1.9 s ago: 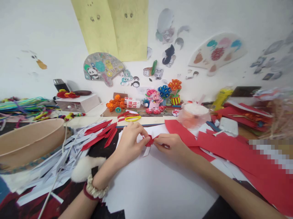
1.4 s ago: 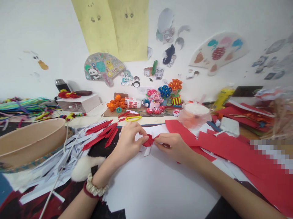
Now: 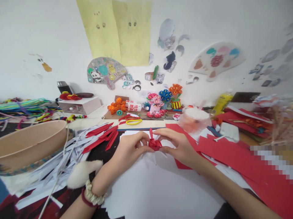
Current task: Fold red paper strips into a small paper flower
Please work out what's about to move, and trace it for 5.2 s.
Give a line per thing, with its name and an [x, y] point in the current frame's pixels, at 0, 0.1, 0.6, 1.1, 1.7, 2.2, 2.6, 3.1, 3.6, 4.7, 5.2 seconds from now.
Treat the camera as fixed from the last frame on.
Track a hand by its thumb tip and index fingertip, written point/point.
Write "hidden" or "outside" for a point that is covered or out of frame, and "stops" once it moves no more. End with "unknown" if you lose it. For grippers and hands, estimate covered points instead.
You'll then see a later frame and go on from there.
red paper flower with white strip ends: [155, 145] [155, 145] [154, 138] [148, 142] [145, 137] [147, 138] [150, 139] [150, 139] [150, 140] [150, 137] [151, 137]
left hand: [153, 149]/[149, 145] [153, 149]/[149, 146] [148, 137]/[146, 135] [140, 144]/[148, 146] [152, 145]/[152, 150] [152, 148]/[152, 150] [151, 149]/[151, 151] [151, 149]/[153, 150] [153, 151]/[155, 152] [151, 148]/[153, 149] [152, 149]/[152, 151]
right hand: [159, 149]/[154, 134] [160, 148]/[154, 132] [160, 141]/[159, 144] [157, 148]/[158, 147] [161, 146]/[164, 153] [159, 148]/[161, 155] [157, 148]/[156, 148] [159, 148]/[156, 149] [160, 150]/[162, 156] [160, 147]/[156, 149] [161, 147]/[158, 151]

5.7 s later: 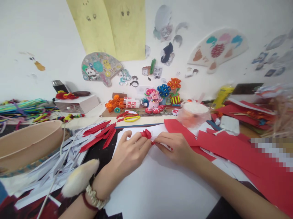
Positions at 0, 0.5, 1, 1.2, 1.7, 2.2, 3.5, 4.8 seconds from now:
left hand: [147, 144]/[149, 145] [147, 144]/[150, 145] [150, 144]/[154, 142] [149, 146]/[152, 146] [146, 146]/[150, 150] [144, 143]/[147, 147] [151, 138]/[151, 144] [147, 134]/[147, 142]
right hand: [158, 143]/[154, 145] [157, 143]/[154, 145] [158, 143]/[155, 145] [158, 144]/[156, 148] [158, 143]/[154, 150] [157, 139]/[155, 142] [156, 143]/[161, 151] [156, 143]/[159, 151]

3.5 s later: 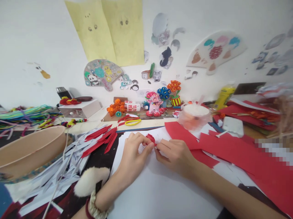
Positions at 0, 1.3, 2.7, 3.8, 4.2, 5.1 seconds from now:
red paper flower with white strip ends: [151, 141] [150, 143] [153, 153] [152, 152] stops
left hand: [151, 142]/[151, 148] [148, 138]/[148, 146] [151, 149]/[152, 155] [151, 155]/[149, 156] stops
right hand: [157, 147]/[162, 155] [157, 147]/[161, 155] [156, 147]/[151, 145] [156, 158]/[156, 159] [158, 154]/[156, 159] [155, 154]/[154, 159]

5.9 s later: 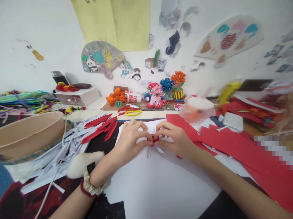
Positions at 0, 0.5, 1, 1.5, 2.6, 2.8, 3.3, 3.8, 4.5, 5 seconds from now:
red paper flower with white strip ends: [154, 139] [154, 137] [155, 139] [153, 139] [153, 138] [153, 140] [152, 139] [152, 137] [150, 139] [152, 130]
left hand: [152, 141]/[153, 142] [150, 134]/[152, 134] [152, 139]/[154, 141] [149, 137]/[151, 139] [150, 140]/[150, 142] [151, 138]/[151, 143] [151, 136]/[152, 140] [150, 142]/[148, 142] [148, 134]/[149, 139] [149, 135]/[147, 137]
right hand: [155, 141]/[156, 141] [155, 139]/[155, 141] [155, 141]/[156, 139] [155, 143]/[153, 136] [157, 144]/[159, 148] [158, 143]/[157, 147] [158, 143]/[159, 148] [154, 146]/[164, 148] [157, 142]/[156, 149] [157, 136]/[159, 142]

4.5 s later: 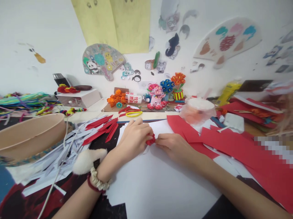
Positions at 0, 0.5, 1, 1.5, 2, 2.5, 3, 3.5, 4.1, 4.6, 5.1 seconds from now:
red paper flower with white strip ends: [151, 140] [153, 130] [151, 131] [151, 135] [151, 136] [152, 138] [153, 139] [155, 139] [152, 138] [151, 138] [154, 141]
left hand: [149, 135]/[151, 140] [150, 136]/[148, 138] [151, 134]/[150, 133] [149, 135]/[148, 137] [149, 135]/[148, 138] [149, 144]/[149, 138] [150, 141]/[150, 134] [154, 140]/[154, 140] [150, 134]/[150, 138] [147, 141]/[146, 130] [152, 146]/[151, 145]
right hand: [158, 143]/[157, 150] [158, 137]/[160, 142] [158, 138]/[159, 144] [157, 140]/[156, 146] [158, 141]/[156, 148] [156, 144]/[156, 137] [156, 142]/[153, 137] [156, 153]/[162, 156] [163, 153]/[165, 157] [156, 142]/[159, 138] [155, 147]/[150, 142]

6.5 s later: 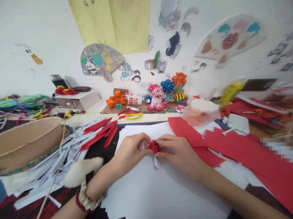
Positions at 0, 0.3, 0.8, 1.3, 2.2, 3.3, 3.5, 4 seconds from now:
left hand: [151, 151]/[150, 146] [153, 152]/[152, 148] [154, 152]/[155, 148] [154, 149]/[158, 149] [154, 149]/[157, 146] [153, 145]/[154, 145] [157, 148]/[157, 147] [155, 148]/[156, 144]
right hand: [155, 153]/[153, 151] [157, 153]/[152, 149] [158, 152]/[159, 151] [157, 153]/[156, 148] [155, 151]/[157, 147] [161, 151]/[153, 132] [158, 158]/[152, 134] [158, 157]/[154, 140]

